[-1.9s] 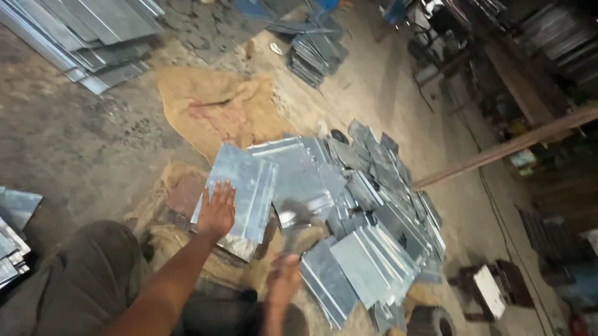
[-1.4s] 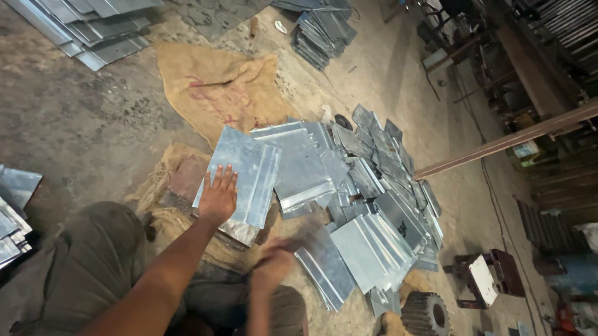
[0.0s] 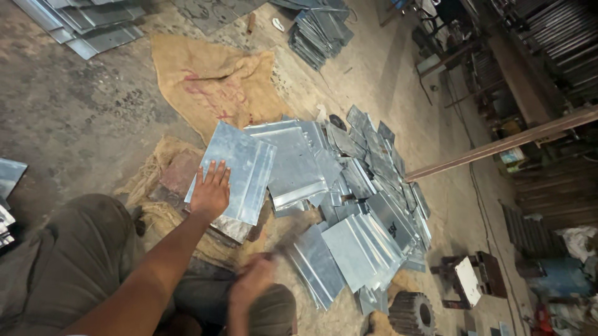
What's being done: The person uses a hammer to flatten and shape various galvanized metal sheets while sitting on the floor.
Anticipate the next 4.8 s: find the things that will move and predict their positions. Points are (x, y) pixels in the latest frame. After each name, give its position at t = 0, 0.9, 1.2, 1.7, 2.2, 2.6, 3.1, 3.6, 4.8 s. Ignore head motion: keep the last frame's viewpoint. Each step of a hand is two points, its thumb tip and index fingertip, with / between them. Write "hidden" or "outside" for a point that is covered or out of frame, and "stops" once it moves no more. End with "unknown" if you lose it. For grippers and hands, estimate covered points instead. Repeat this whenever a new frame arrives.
ribbed galvanized metal sheet: (233, 173) (233, 165) (233, 170) (232, 175) (231, 179) (220, 196) (221, 206) (260, 211) (197, 242)
hammer: (278, 248) (280, 216) (261, 223) (259, 220) (246, 228) (283, 252) (285, 278) (281, 275) (284, 235)
left hand: (228, 186)/(227, 168) (228, 184)/(228, 165) (228, 185)/(227, 166) (226, 189)/(226, 169) (226, 190)/(224, 170) (215, 210)/(209, 186) (209, 180)/(191, 174) (236, 215)/(240, 205) (186, 241)/(173, 235)
right hand: (267, 261)/(253, 261) (274, 249)/(262, 255) (256, 243)/(248, 249) (253, 239)/(245, 242) (245, 247)/(244, 250) (281, 260)/(270, 264) (282, 270)/(274, 278) (287, 265)/(274, 282) (275, 258)/(271, 257)

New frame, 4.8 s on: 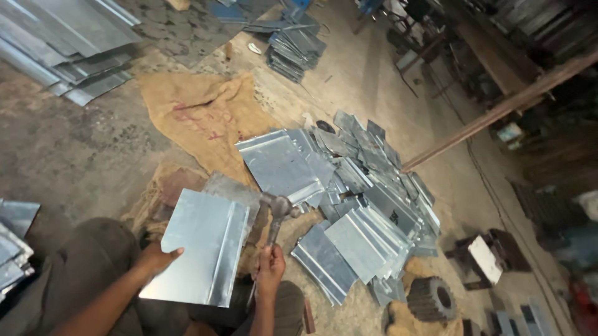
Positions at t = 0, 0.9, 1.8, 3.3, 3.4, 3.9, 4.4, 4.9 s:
hammer: (275, 226) (299, 209) (296, 210) (257, 224) (271, 218) (261, 221) (261, 214) (247, 214)
left hand: (188, 247)/(177, 245) (183, 249)/(162, 249) (179, 250)/(158, 251) (179, 247)/(160, 252) (179, 247)/(160, 251) (181, 246)/(158, 249) stops
right hand: (269, 248)/(265, 248) (286, 228)/(280, 228) (276, 230)/(293, 218) (253, 250)/(265, 233) (260, 247)/(275, 231) (250, 251)/(265, 235) (252, 244)/(265, 229) (241, 233)/(252, 218)

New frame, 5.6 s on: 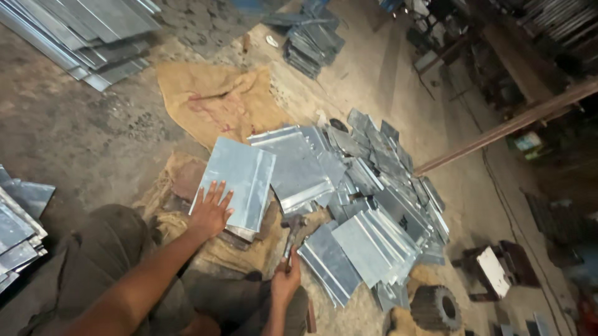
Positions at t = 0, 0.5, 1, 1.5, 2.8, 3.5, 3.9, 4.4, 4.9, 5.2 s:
hammer: (291, 240) (334, 239) (279, 216) (258, 235) (265, 244) (304, 235) (279, 235) (268, 236) (274, 238) (257, 244)
right hand: (283, 260)/(294, 248) (302, 262)/(331, 249) (269, 250)/(287, 234) (251, 259)/(264, 241) (257, 266)/(272, 254) (285, 264)/(304, 250) (271, 263)/(286, 249) (263, 269)/(273, 253) (265, 269)/(276, 256) (254, 266)/(262, 251)

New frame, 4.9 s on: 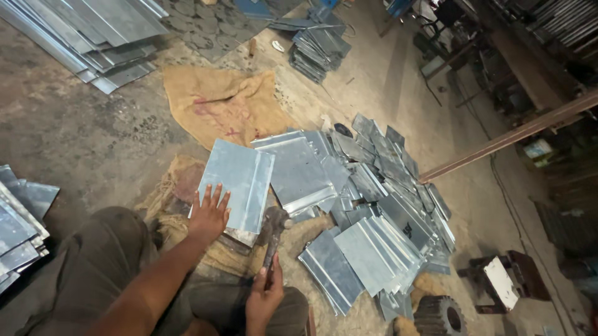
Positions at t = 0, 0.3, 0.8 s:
ribbed galvanized metal sheet: (234, 187) (232, 190) (217, 215)
hammer: (272, 241) (255, 247) (280, 280)
left hand: (228, 210)/(227, 192) (227, 211)/(226, 192) (197, 222)/(178, 213)
right hand: (262, 272)/(274, 259) (252, 268)/(260, 254) (275, 273)/(274, 268)

